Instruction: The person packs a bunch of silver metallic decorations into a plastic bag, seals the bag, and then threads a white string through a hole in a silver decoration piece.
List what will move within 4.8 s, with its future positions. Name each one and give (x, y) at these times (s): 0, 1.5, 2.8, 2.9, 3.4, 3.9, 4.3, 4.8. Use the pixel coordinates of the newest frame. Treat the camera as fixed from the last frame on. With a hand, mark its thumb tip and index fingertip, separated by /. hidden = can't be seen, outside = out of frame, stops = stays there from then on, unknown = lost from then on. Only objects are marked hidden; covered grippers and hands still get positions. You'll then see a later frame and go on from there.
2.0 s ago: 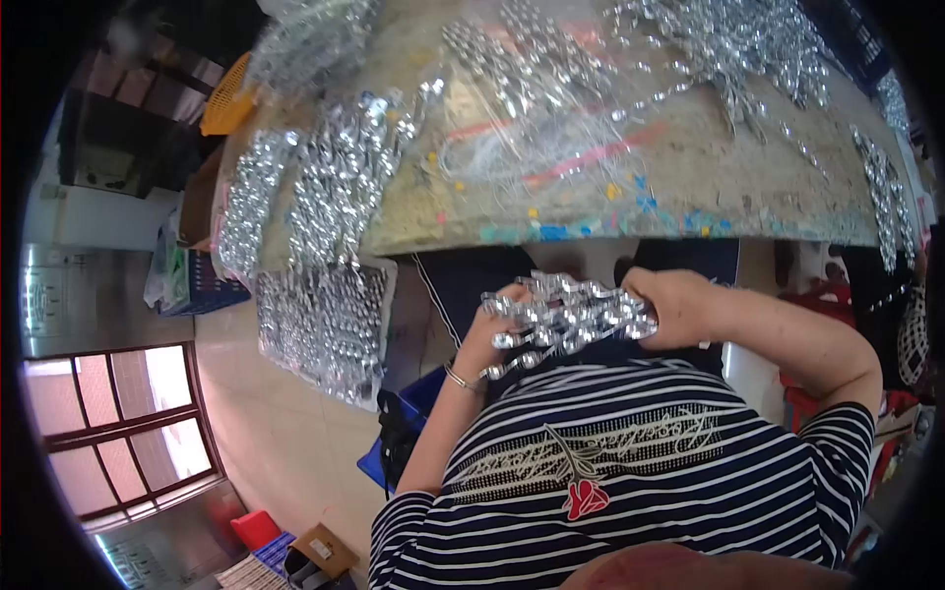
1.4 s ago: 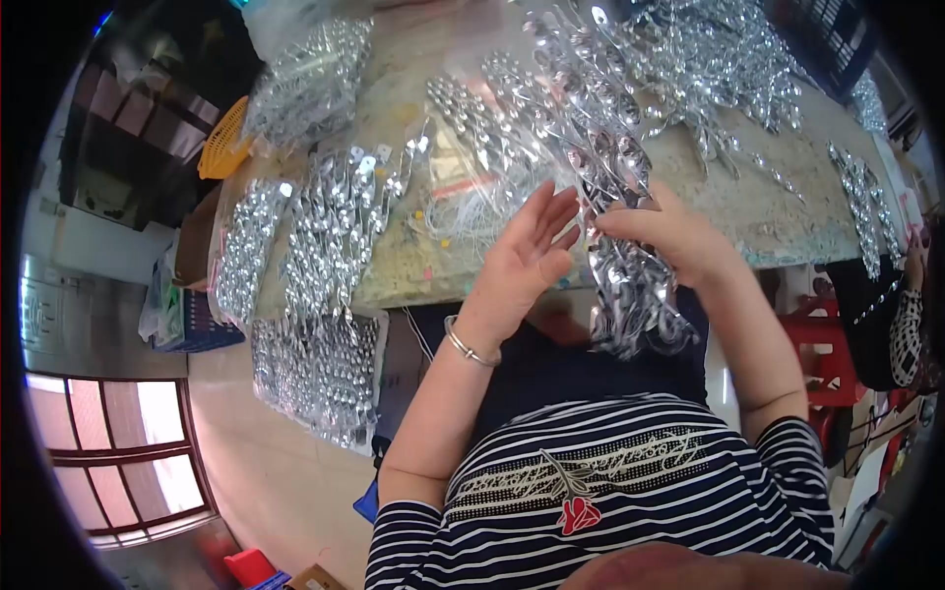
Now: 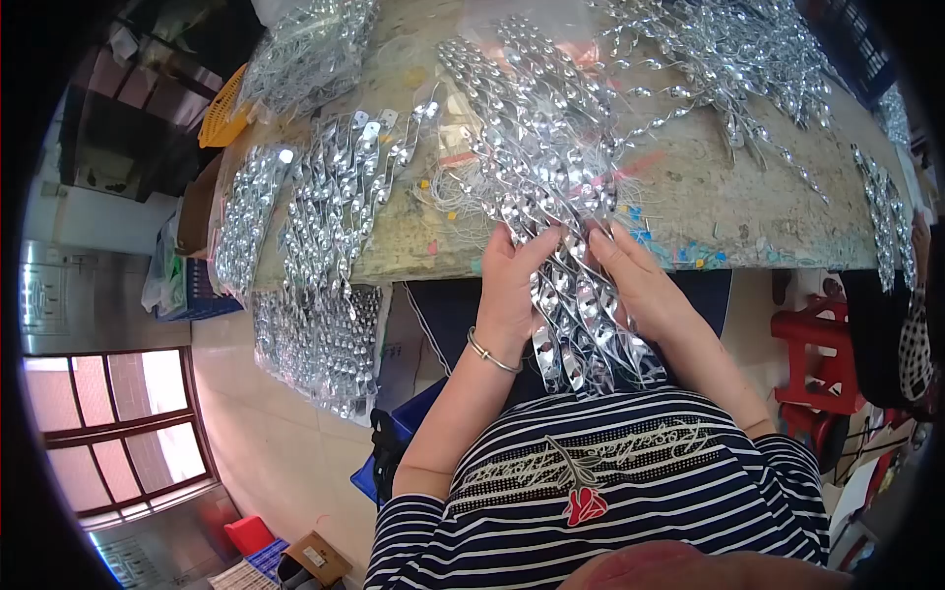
bunch of silver spiral decorations: (565, 229) (570, 232) (591, 225) (594, 225) (603, 220) (597, 226) (601, 232) (611, 225)
left hand: (555, 231)/(547, 205) (552, 237)/(541, 214) (588, 228)/(574, 204) (587, 229)/(580, 205) (589, 221)/(591, 191) (578, 226)/(579, 195) (587, 224)/(591, 205) (595, 251)/(610, 243)
right hand: (599, 234)/(577, 228) (605, 236)/(581, 236) (607, 249)/(598, 229) (612, 244)/(602, 226) (626, 236)/(614, 221) (618, 248)/(607, 225) (597, 279)/(599, 236) (608, 279)/(609, 228)

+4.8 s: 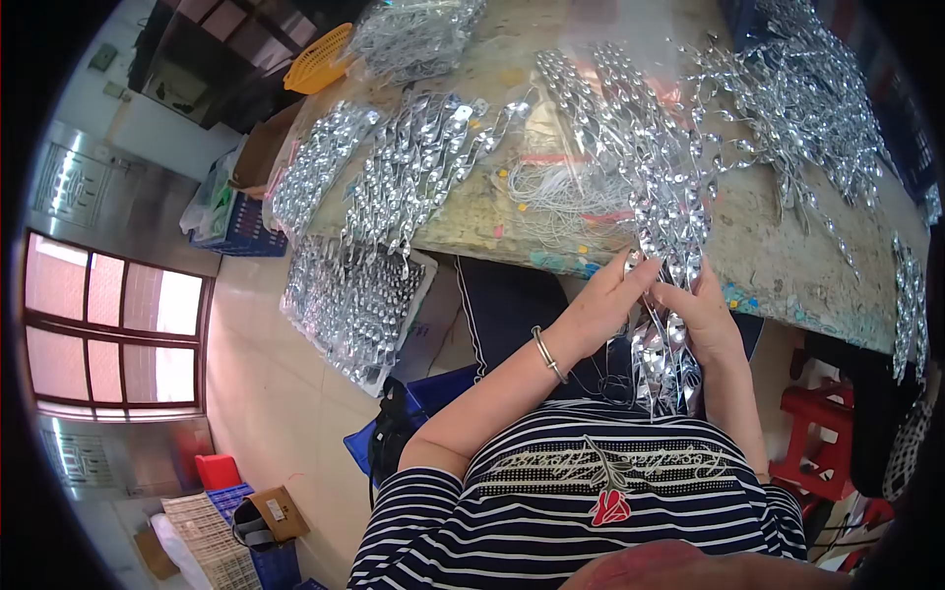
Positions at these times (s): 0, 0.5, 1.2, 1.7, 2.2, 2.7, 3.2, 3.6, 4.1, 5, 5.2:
bunch of silver spiral decorations: (667, 243) (667, 248) (669, 249) (677, 246) (727, 242) (737, 252) (738, 252) (733, 239) (730, 239) (673, 225) (663, 231)
single silver spiral decoration: hidden (601, 259) (611, 260) (626, 278) (508, 233) (420, 238) (392, 185) (385, 159) hidden hidden hidden
left hand: (651, 260)/(663, 260) (633, 275)/(636, 264) (640, 284)/(635, 279) (645, 290)/(650, 264) (525, 217)/(543, 198) (412, 203)/(425, 187) (380, 172)/(402, 163) (379, 140)/(400, 132) (440, 139)/(440, 133) (681, 241)/(675, 215) (671, 245)/(664, 220)
right hand: (657, 289)/(664, 248) (654, 289)/(662, 249) (654, 290)/(654, 262) (651, 278)/(648, 260) (702, 251)/(699, 240) (711, 272)/(713, 261) (714, 282)/(711, 273) (707, 267)/(703, 264) (698, 259)/(702, 254) (679, 260)/(665, 247) (682, 257)/(666, 243)

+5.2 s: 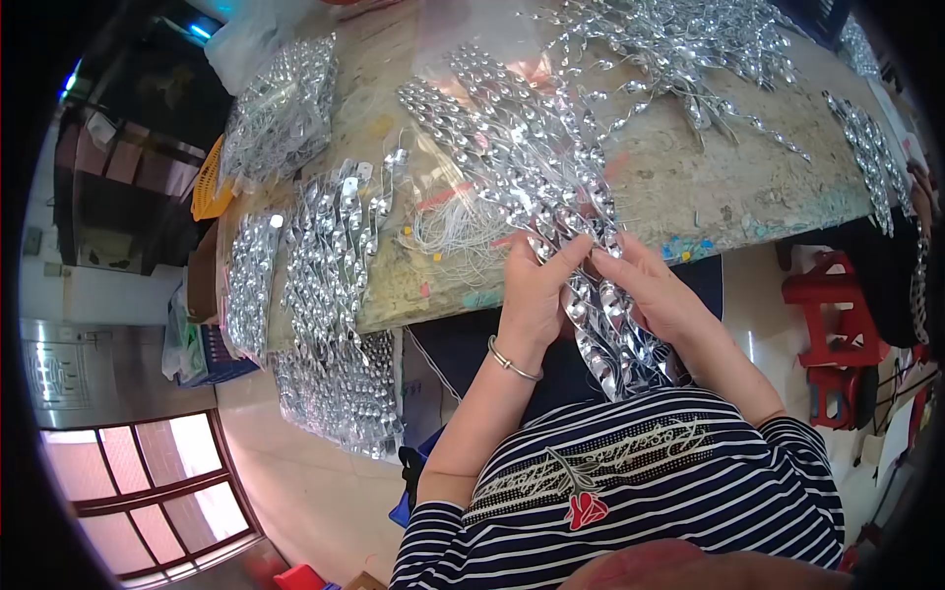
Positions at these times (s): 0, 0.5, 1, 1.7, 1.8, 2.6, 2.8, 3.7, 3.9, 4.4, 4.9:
bunch of silver spiral decorations: (573, 229) (575, 233) (578, 237) (577, 238) (578, 240) (578, 243) (578, 243) (578, 247) (578, 242) (569, 259) (635, 236)
left hand: (584, 242)/(570, 217) (583, 245)/(563, 210) (580, 247)/(561, 223) (583, 244)/(567, 224) (582, 245)/(566, 225) (577, 242)/(560, 223) (577, 244)/(562, 222) (552, 243)/(559, 220) (541, 240)/(553, 224) (556, 245)/(576, 200) (633, 243)/(633, 174)
right hand: (601, 249)/(585, 233) (612, 244)/(586, 236) (615, 243)/(588, 236) (600, 270)/(587, 246) (601, 267)/(586, 244) (609, 253)/(596, 252) (611, 251)/(594, 245) (609, 255)/(593, 250) (606, 258)/(589, 245) (591, 285)/(564, 268) (660, 271)/(613, 306)

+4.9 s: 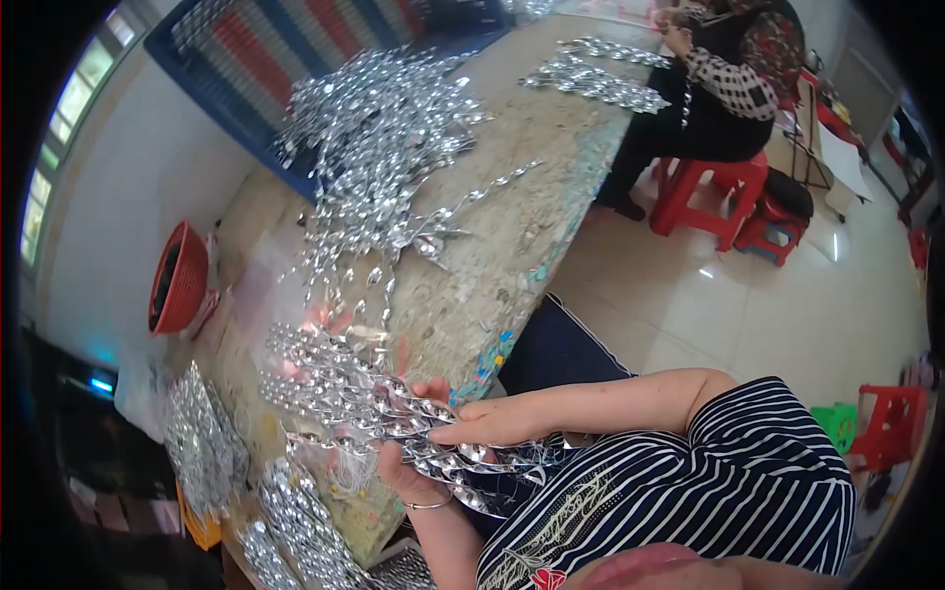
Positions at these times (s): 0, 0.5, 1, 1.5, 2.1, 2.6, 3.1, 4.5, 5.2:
bunch of silver spiral decorations: (406, 422) (428, 392) (416, 408) (433, 413) (493, 398) (479, 408) (459, 438) (494, 468) (493, 474)
left hand: (391, 440)/(383, 377) (413, 409)/(413, 332) (393, 398)/(399, 359) (420, 474)/(389, 416) (462, 387)/(486, 358) (450, 396)/(466, 370) (425, 449)/(441, 407) (402, 486)/(389, 445) (379, 489)/(384, 450)
right hand: (430, 433)/(448, 460) (464, 414)/(471, 419) (427, 463)/(417, 363) (448, 474)/(410, 387) (507, 431)/(482, 401) (502, 440)/(492, 402) (512, 457)/(471, 426) (533, 474)/(505, 449) (538, 481)/(514, 461)

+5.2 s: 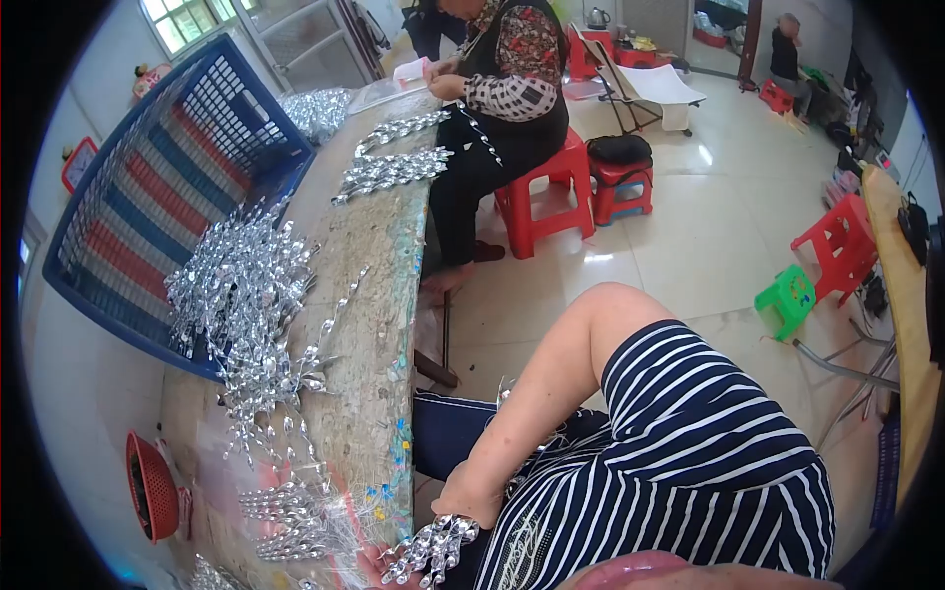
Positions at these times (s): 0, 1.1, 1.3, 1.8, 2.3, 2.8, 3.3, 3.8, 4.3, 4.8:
bunch of silver spiral decorations: (450, 534) (451, 499) (450, 495) (416, 496) (376, 507) (367, 499) (380, 496) (370, 502) (364, 512) (399, 484)
clear plastic bag of silver decorations: (307, 524) (307, 524) (296, 529) (287, 531) (288, 535) (292, 546) stops
left hand: (369, 584)/(360, 554) (356, 551)/(328, 554) (354, 538)/(317, 540) (308, 546)/(306, 548) (307, 558)/(304, 559) (305, 557)/(302, 558) (292, 552)/(285, 548) (305, 534)/(301, 534) (322, 530)/(317, 529) (331, 525)/(323, 522)
right hand: (486, 522)/(460, 516) (482, 500)/(446, 487) (480, 497)/(445, 483) (442, 508)/(425, 485) (396, 515)/(381, 495) (393, 504)/(374, 483) (409, 493)/(380, 478) (392, 515)/(366, 491) (376, 535)/(342, 502) (375, 519)/(346, 511)

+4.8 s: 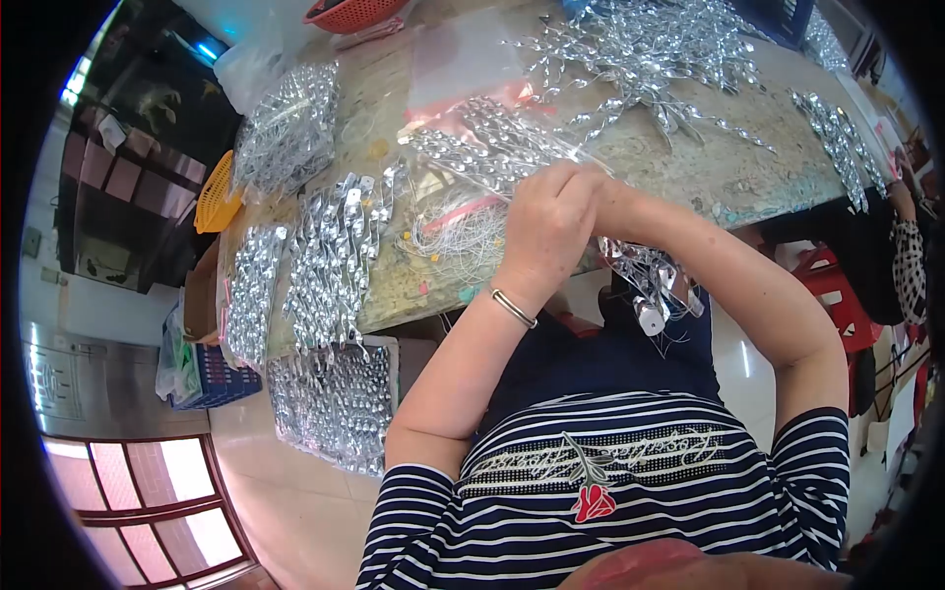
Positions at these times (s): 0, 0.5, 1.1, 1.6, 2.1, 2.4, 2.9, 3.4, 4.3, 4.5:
bunch of silver spiral decorations: (616, 248) (614, 230) (630, 240) (616, 250) (595, 211) (597, 201) (580, 254) (571, 249) (527, 176) (526, 179)
left hand: (595, 194)/(600, 183) (590, 205)/(593, 194) (582, 202)/(587, 189) (582, 204)/(587, 193) (567, 200)/(569, 186) (569, 205)/(573, 190) (549, 204)/(554, 193) (544, 228)/(545, 216) (531, 197)/(532, 184) (529, 205)/(530, 191)
right hand: (562, 231)/(548, 194) (600, 247)/(595, 220) (623, 264)/(607, 234) (577, 238)/(594, 217) (587, 239)/(595, 189) (581, 223)/(598, 179) (536, 233)/(566, 201) (555, 224)/(564, 188) (492, 166)/(497, 127) (489, 164)/(493, 122)

